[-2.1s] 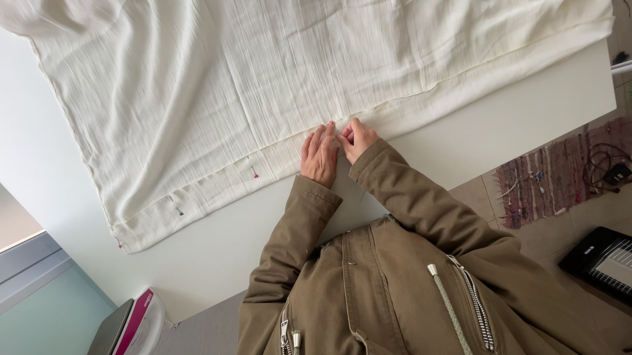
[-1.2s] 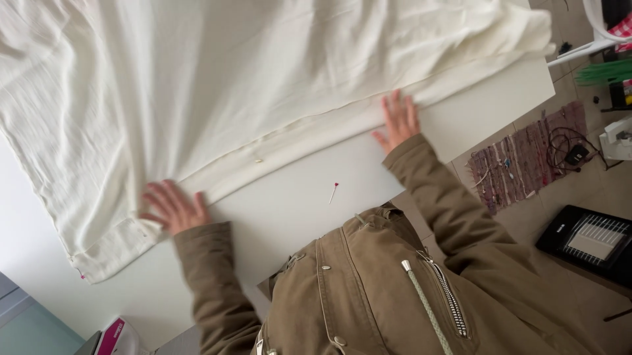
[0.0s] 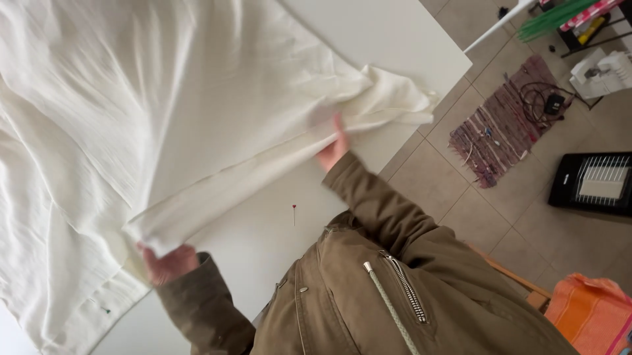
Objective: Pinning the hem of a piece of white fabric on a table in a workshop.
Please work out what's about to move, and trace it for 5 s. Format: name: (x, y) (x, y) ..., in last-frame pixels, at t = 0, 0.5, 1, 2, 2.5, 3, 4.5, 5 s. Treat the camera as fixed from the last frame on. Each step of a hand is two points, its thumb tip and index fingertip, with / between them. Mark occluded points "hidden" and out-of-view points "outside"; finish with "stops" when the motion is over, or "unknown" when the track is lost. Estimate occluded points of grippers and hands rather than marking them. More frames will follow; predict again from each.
white fabric: (178, 133) (174, 109) (170, 74) (226, 120) (224, 130) (221, 130) (217, 132) (219, 140)

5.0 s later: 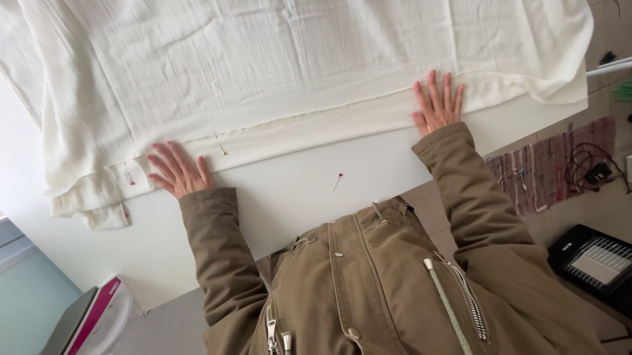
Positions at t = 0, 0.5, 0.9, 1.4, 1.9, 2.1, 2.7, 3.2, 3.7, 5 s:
white fabric: (291, 84) (291, 82) (287, 73) (271, 62) (276, 66) stops
red-headed pin: (338, 180) (338, 180) (330, 183) (334, 143) (339, 100) (339, 103) (339, 113) (337, 106) (334, 103) hidden
left hand: (201, 157)/(168, 144) (206, 152)/(174, 135) (219, 152)/(184, 134) (286, 146)/(268, 119) (291, 150)/(279, 122) (294, 152)/(277, 122) (346, 177)/(338, 141) (353, 179)/(347, 144) (354, 177)/(343, 140) (325, 138)/(330, 115)
right hand: (414, 115)/(417, 84) (412, 110)/(416, 77) (341, 175)/(334, 173) (341, 167)/(341, 163) (338, 111)/(341, 110) (348, 105)/(349, 98) (344, 114)/(349, 106) (341, 108)/(349, 98) (339, 106)/(347, 97) (343, 130)/(350, 129)

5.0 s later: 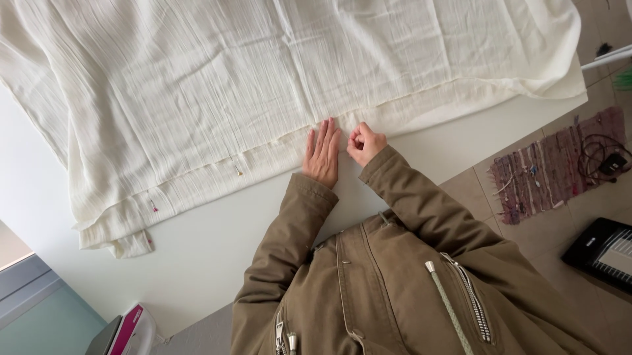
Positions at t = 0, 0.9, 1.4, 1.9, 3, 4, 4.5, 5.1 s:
white fabric: (281, 89) (271, 85) (273, 86) (275, 90) (281, 90) (276, 83) (280, 80) (319, 73)
red-headed pin: hidden hidden hidden hidden hidden (336, 132) (321, 123) (321, 123)
left hand: (332, 149)/(335, 127) (360, 169)/(347, 138) (360, 170)/(348, 139) (359, 170)/(347, 139) (336, 152)/(330, 127) (339, 151)/(336, 145) (247, 171)/(218, 153) (236, 167)/(202, 150)
right hand: (349, 140)/(355, 138) (336, 111)/(337, 107) (332, 118)/(334, 113) (332, 114)/(333, 114) (341, 142)/(347, 141) (337, 131)/(344, 130) (401, 136)/(405, 106) (454, 139)/(464, 116)

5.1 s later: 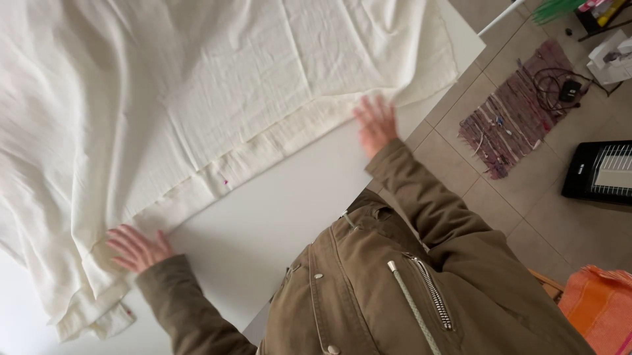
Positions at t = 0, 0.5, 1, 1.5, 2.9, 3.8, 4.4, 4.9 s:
white fabric: (207, 118) (284, 45) (288, 33) (294, 11) (245, 6) outside (266, 53) (241, 27)
left hand: (165, 229)/(125, 224) (232, 174)/(199, 169) (223, 165)/(191, 159) (212, 161)/(180, 154) (204, 173)/(171, 166) (205, 173)/(171, 165) (222, 180)/(192, 175) (233, 171)/(193, 165)
right hand: (362, 133)/(355, 111) (495, 45)/(484, 43) (472, 22)/(471, 21) (468, 48)/(471, 39) outside (418, 45)/(421, 1) (435, 49)/(443, 14) (454, 47)/(468, 8)

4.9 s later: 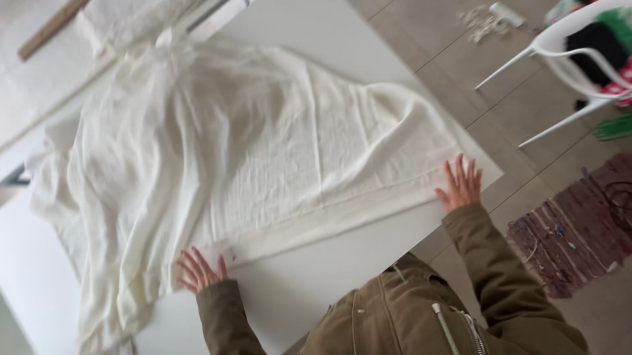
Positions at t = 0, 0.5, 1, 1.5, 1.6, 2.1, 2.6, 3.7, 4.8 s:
white fabric: (237, 168) (413, 133) hidden hidden hidden hidden hidden hidden hidden
left hand: (223, 255)/(194, 244) (527, 202)/(532, 172) outside outside outside outside outside outside outside
right hand: (436, 189)/(448, 161) (577, 214)/(599, 189) outside outside outside outside outside outside outside

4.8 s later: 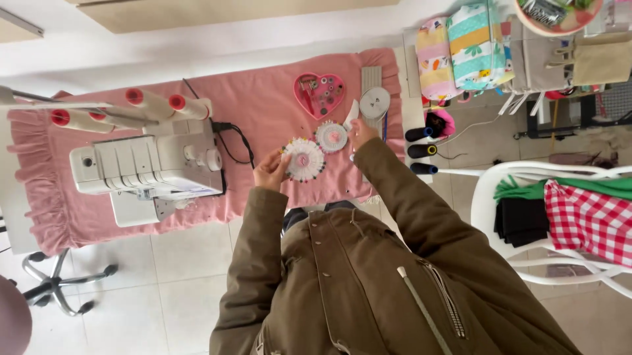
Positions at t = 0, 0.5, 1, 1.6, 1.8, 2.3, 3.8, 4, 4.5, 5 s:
white pin wheel with multicolored pins: (302, 160) (308, 169) (313, 172) (319, 175) (318, 174) (315, 178) (336, 148) (336, 148) hidden hidden
small bunch of sewing pins: hidden (321, 151) (347, 138) (352, 152) (340, 162) (357, 156) (461, 248) (522, 300) outside outside
left hand: (287, 158)/(285, 150) (294, 168)/(290, 159) (314, 174)/(310, 168) (320, 176)/(314, 168) (321, 178)/(312, 174) (318, 179)/(309, 175) (371, 201)/(372, 197) (428, 233)/(431, 232) outside outside
right hand: (343, 139)/(343, 130) (325, 156)/(323, 153) (356, 144)/(353, 141) (356, 152)/(351, 163) (342, 163)/(342, 168) (359, 155)/(357, 163) (471, 250)/(467, 248) (526, 302)/(525, 300) outside outside

